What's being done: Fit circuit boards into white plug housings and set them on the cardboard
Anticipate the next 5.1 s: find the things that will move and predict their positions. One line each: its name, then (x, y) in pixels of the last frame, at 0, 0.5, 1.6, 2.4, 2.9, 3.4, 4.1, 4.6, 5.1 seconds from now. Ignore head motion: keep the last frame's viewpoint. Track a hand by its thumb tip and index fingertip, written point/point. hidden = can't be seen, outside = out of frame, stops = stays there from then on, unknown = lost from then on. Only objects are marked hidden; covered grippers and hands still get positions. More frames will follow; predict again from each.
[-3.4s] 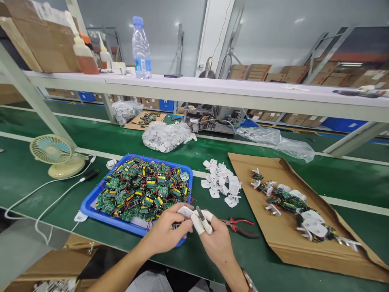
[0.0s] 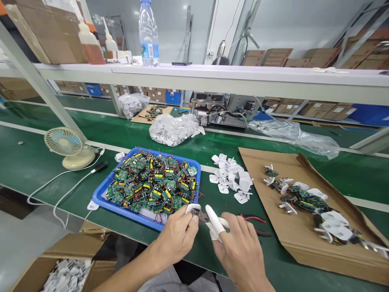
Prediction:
metal wire cutters: (205, 217) (205, 219) hidden hidden (260, 256) (259, 257) (276, 241) (204, 223) (192, 219)
white plug housing: (193, 208) (193, 209) (125, 143) (196, 151) (249, 169) hidden hidden hidden hidden
white plug housing: hidden hidden hidden hidden hidden (274, 178) (246, 213) (194, 212) (184, 210)
green circuit board: hidden hidden hidden hidden hidden (278, 184) (234, 230) (185, 220) (183, 227)
left hand: (195, 215)/(191, 232) (195, 217)/(193, 232) (134, 142)/(138, 150) (196, 155)/(199, 147) (251, 175)/(250, 169) (285, 181)/(280, 177) (250, 210)/(239, 207) (202, 221)/(192, 211) (188, 226)/(190, 234)

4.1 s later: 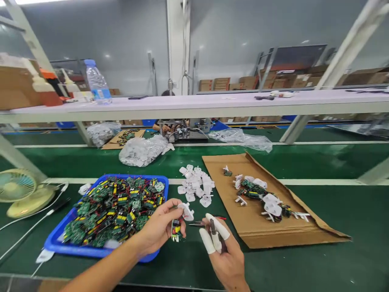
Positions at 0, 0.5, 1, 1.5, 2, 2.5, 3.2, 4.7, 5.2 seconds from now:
metal wire cutters: (212, 230) (155, 232) (146, 232) (156, 227) (161, 225) (161, 225) (163, 229) (157, 235) (191, 232)
white plug housing: (186, 212) (151, 225) (141, 225) (143, 224) (139, 222) (143, 222) (143, 225) (143, 229) (103, 204)
green circuit board: (176, 230) (141, 236) (138, 243) (134, 251) (133, 246) hidden hidden hidden hidden
left hand: (186, 208)/(183, 209) (155, 230)/(150, 224) (143, 240)/(145, 249) (143, 227)/(149, 246) (140, 220)/(147, 236) (144, 224)/(151, 240) (141, 231)/(143, 252) (139, 238)/(139, 258) (112, 210)/(118, 209)
right hand: (206, 232)/(207, 216) (163, 230)/(154, 221) (152, 230)/(145, 223) (159, 230)/(152, 217) (172, 226)/(168, 230) (173, 228)/(172, 235) (177, 232)/(173, 239) (169, 238)/(166, 250) (194, 241)/(189, 226)

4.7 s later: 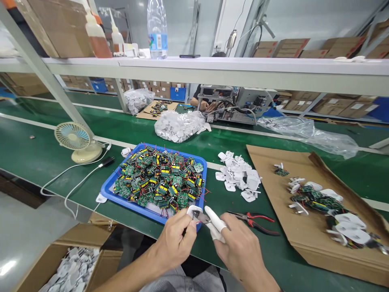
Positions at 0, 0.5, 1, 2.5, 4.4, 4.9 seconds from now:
metal wire cutters: (205, 219) (240, 226) (243, 241) (276, 255) hidden hidden
white plug housing: (194, 211) (151, 173) (149, 161) hidden hidden hidden
white plug housing: hidden hidden hidden (299, 198) (190, 202) (183, 204)
left hand: (193, 219)/(192, 238) (160, 182)/(164, 182) (152, 163)/(151, 152) (306, 191)/(304, 198) (192, 204)/(196, 218) unknown
right hand: (221, 228)/(217, 238) (243, 236)/(237, 219) (257, 252)/(254, 255) (286, 268)/(287, 252) unknown

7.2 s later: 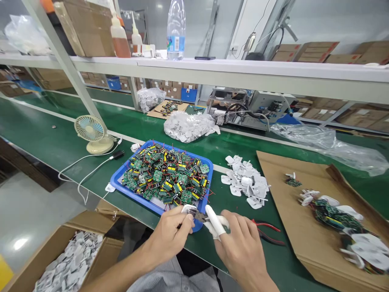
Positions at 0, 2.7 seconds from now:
metal wire cutters: (202, 218) (259, 245)
white plug housing: (189, 209) (199, 157)
left hand: (190, 213)/(192, 234) (200, 158)/(202, 157)
right hand: (221, 226)/(219, 235) (276, 263)/(269, 255)

